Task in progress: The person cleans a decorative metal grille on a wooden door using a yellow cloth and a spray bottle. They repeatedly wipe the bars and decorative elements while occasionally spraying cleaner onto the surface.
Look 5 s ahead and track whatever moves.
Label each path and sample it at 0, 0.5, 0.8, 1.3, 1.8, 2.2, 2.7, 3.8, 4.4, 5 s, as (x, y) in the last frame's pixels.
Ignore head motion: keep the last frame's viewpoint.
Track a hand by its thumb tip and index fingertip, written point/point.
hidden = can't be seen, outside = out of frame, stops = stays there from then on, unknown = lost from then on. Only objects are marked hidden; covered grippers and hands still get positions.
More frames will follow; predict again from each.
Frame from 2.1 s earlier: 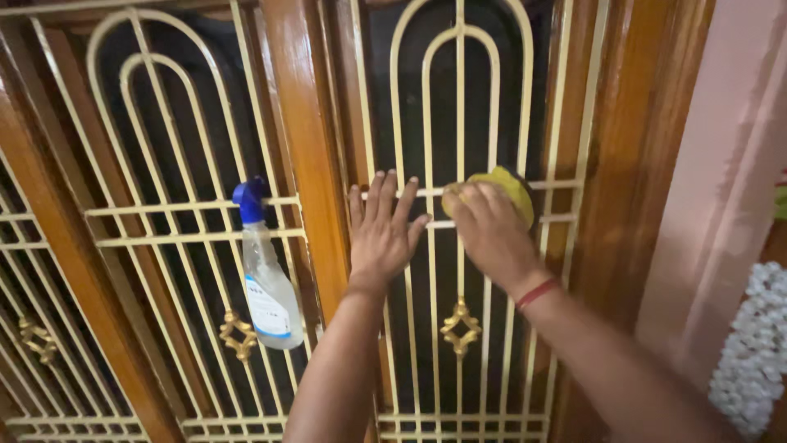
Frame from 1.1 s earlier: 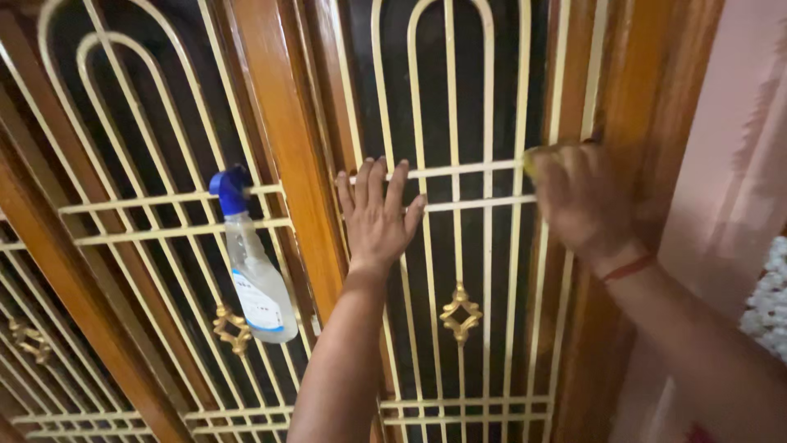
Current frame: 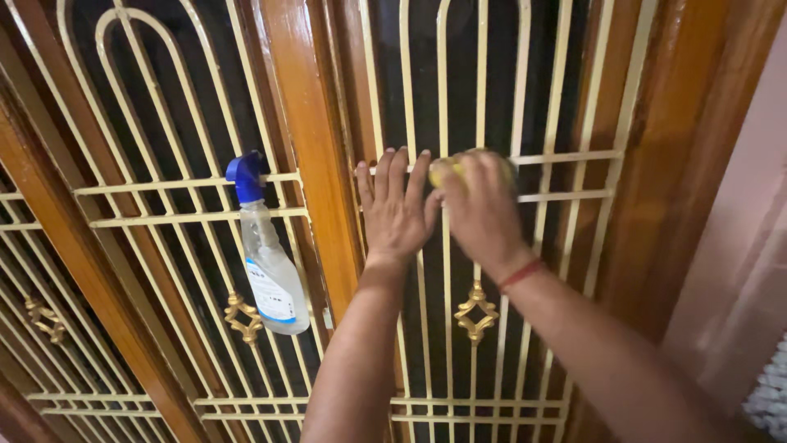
yellow and grey cloth: (461, 170) (556, 164) (507, 169) (577, 160) (540, 162) (426, 178) (490, 174) (564, 196) (539, 199) (520, 202)
left hand: (440, 190)/(424, 152) (436, 190)/(419, 154) (433, 191)/(415, 156) (432, 187)/(417, 154) (437, 195)/(421, 149) (396, 210)/(386, 169) (432, 228)/(418, 180) (432, 219)/(422, 179) stops
right hand: (446, 185)/(442, 164) (543, 172)/(543, 154) (478, 173)/(476, 163) (570, 170)/(562, 152) (514, 172)/(512, 156) (378, 196)/(376, 166) (476, 186)/(473, 168) (552, 220)/(544, 199) (488, 220)/(482, 197) (488, 216)/(476, 199)

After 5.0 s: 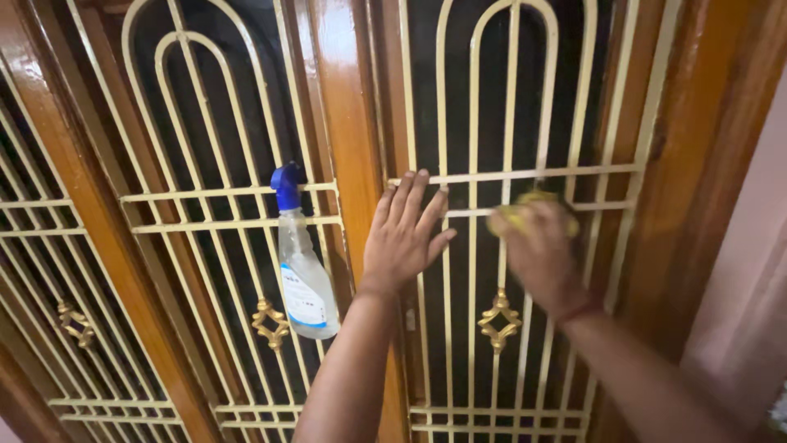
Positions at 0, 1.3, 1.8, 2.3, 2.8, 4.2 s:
yellow and grey cloth: (536, 214) (468, 210) (494, 201) (484, 210) (490, 272) (202, 251)
left hand: (455, 231)/(443, 185) (442, 234)/(430, 191) (428, 249)/(427, 207) (417, 269)/(413, 222) (479, 270)/(466, 243) (199, 238)/(176, 216)
right hand: (506, 227)/(494, 211) (439, 241)/(437, 228) (453, 213)/(451, 204) (465, 230)/(455, 213) (502, 242)/(485, 226) (269, 242)/(299, 185)

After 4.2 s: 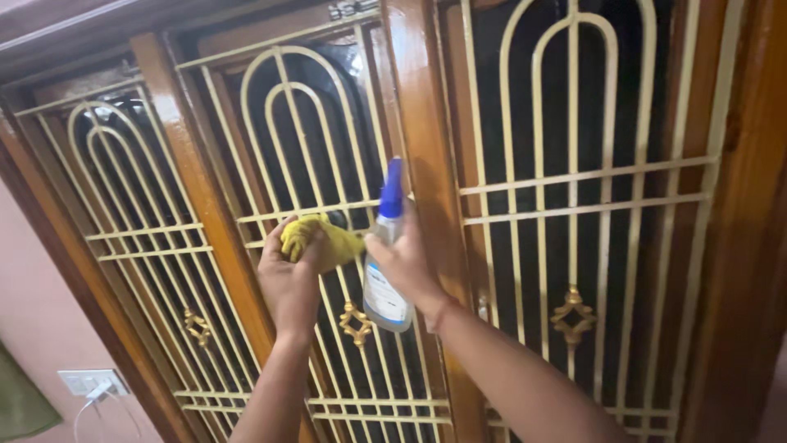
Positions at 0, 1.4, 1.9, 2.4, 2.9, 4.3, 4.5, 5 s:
yellow and grey cloth: (320, 241) (483, 205) (512, 199) (575, 182) (678, 164) (491, 240) (451, 224) (388, 211)
clear spray bottle with blue nozzle: (389, 261) (612, 357) (668, 369) (716, 369) outside (587, 359) (545, 345) (447, 252)
left hand: (318, 230)/(301, 214) (492, 234)/(485, 192) (521, 221)/(522, 182) (590, 203)/(581, 164) (695, 185)/(686, 142) (484, 265)/(504, 234) (451, 248)/(456, 212) (391, 219)/(379, 190)
right hand: (367, 235)/(391, 186) (590, 280)/(580, 280) (642, 286)/(628, 280) (706, 285)/(693, 278) outside (578, 269)/(565, 265) (520, 253)/(512, 250) (409, 161)/(432, 145)

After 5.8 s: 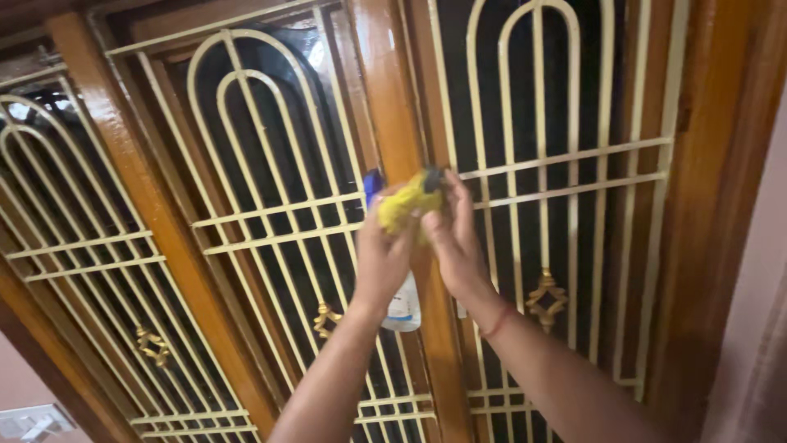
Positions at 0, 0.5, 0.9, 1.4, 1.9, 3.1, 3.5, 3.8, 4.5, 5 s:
yellow and grey cloth: (411, 203) (444, 172) (539, 171) (509, 170) (532, 187) (640, 116) (625, 139) (610, 180) (421, 197) (474, 187)
left hand: (415, 218)/(413, 191) (435, 209)/(425, 177) (451, 209)/(442, 175) (456, 207)/(438, 167) (448, 202)/(436, 167) (454, 195)/(441, 162) (454, 196)/(439, 164) (460, 191)/(439, 162) (425, 205)/(413, 189) (488, 195)/(489, 178)
right hand: (426, 214)/(440, 178) (438, 194)/(433, 166) (540, 169)/(546, 157) (492, 170)/(492, 177) (522, 198)/(519, 189) (619, 144)/(610, 112) (626, 150)/(618, 128) (611, 195)/(601, 169) (566, 187)/(574, 144) (577, 201)/(576, 149)

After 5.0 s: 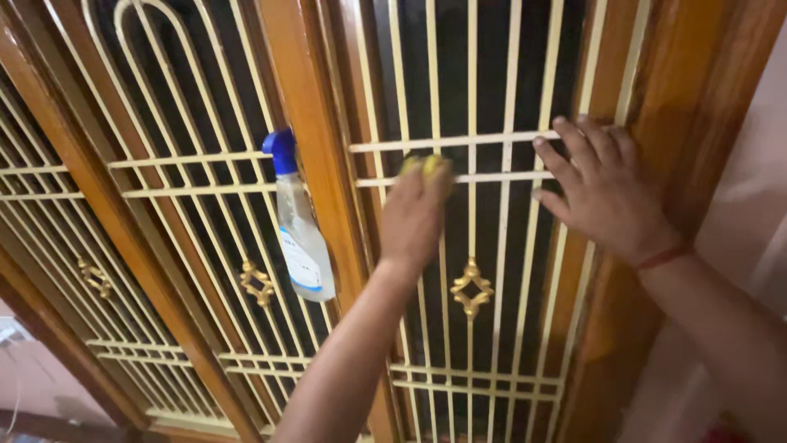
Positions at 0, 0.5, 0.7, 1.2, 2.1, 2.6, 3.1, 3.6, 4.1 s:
yellow and grey cloth: (428, 172) (407, 188) (412, 185) (488, 185) (538, 161) (406, 174) (426, 49) (423, 72) hidden
left hand: (442, 182)/(445, 163) (405, 184)/(393, 172) (412, 184)/(404, 172) (461, 202)/(491, 163) (534, 195)/(564, 158) (399, 200)/(415, 157) (420, 64)/(419, 22) (412, 117)/(434, 82) (434, 21)/outside
right hand: (535, 200)/(542, 141) (528, 194)/(546, 141) (523, 197)/(541, 151) (548, 193)/(569, 126) (559, 184)/(574, 143) (558, 181)/(567, 152) (574, 181)/(574, 155) (578, 177)/(576, 156) (583, 178)/(581, 156)

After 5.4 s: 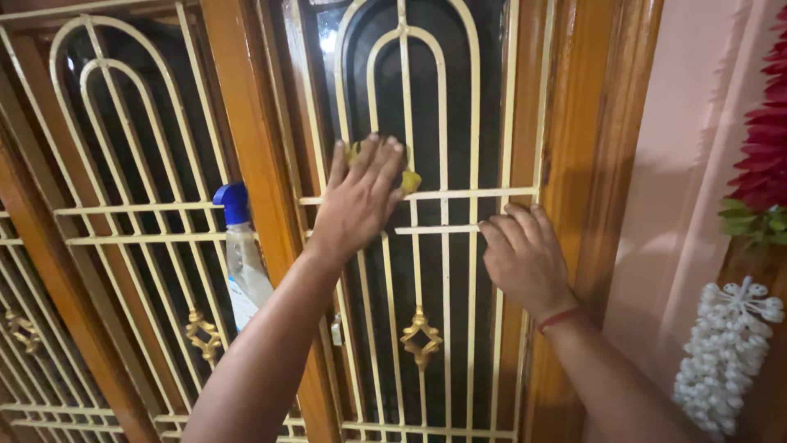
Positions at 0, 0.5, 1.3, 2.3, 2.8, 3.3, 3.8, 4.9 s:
yellow and grey cloth: (391, 172) (341, 96) (369, 168) (382, 187) (385, 169) (390, 177) (390, 177) (399, 183)
left hand: (404, 190)/(404, 144) (379, 116)/(384, 61) (416, 195)/(420, 139) (391, 241)/(395, 212) (427, 239)/(402, 203) (401, 262)/(387, 229) (395, 258)/(392, 228) (401, 254)/(394, 231)

